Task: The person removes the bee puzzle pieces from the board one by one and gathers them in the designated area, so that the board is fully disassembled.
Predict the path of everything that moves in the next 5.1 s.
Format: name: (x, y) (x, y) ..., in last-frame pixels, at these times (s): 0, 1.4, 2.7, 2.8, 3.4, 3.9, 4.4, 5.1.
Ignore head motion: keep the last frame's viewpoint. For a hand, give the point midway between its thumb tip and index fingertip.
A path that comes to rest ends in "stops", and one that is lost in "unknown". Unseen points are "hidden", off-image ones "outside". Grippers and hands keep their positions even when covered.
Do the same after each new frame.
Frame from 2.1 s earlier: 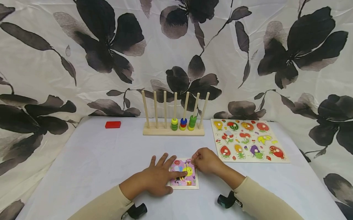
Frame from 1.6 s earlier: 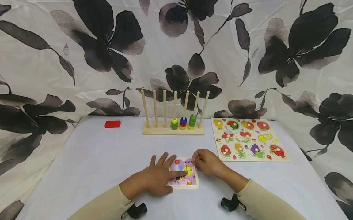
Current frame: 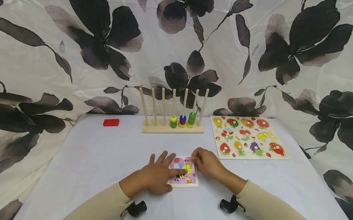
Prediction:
pink and yellow corner jigsaw piece: (189, 161) (217, 155) (232, 168) (233, 168) (247, 169) stops
right hand: (187, 158) (214, 151) (228, 165) (228, 164) (242, 165) (242, 166) (235, 162) (196, 161)

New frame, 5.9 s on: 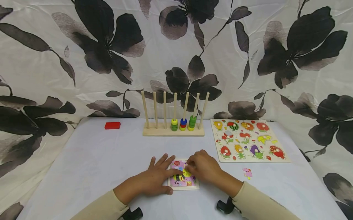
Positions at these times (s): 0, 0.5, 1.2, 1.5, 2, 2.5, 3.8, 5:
pink edge jigsaw piece with red and blue marks: (182, 164) (182, 164) (183, 164) (183, 164) (183, 164) (187, 151) (224, 166) (233, 172)
right hand: (182, 166) (181, 166) (182, 165) (180, 161) (179, 161) (185, 151) (220, 163) (228, 169)

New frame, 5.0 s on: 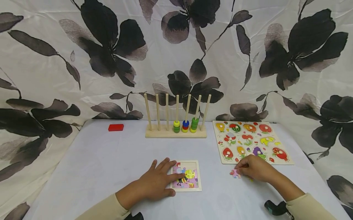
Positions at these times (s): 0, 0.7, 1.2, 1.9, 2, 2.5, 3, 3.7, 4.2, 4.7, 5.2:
right hand: (230, 171) (230, 170) (216, 161) (188, 161) (185, 162) (175, 164) stops

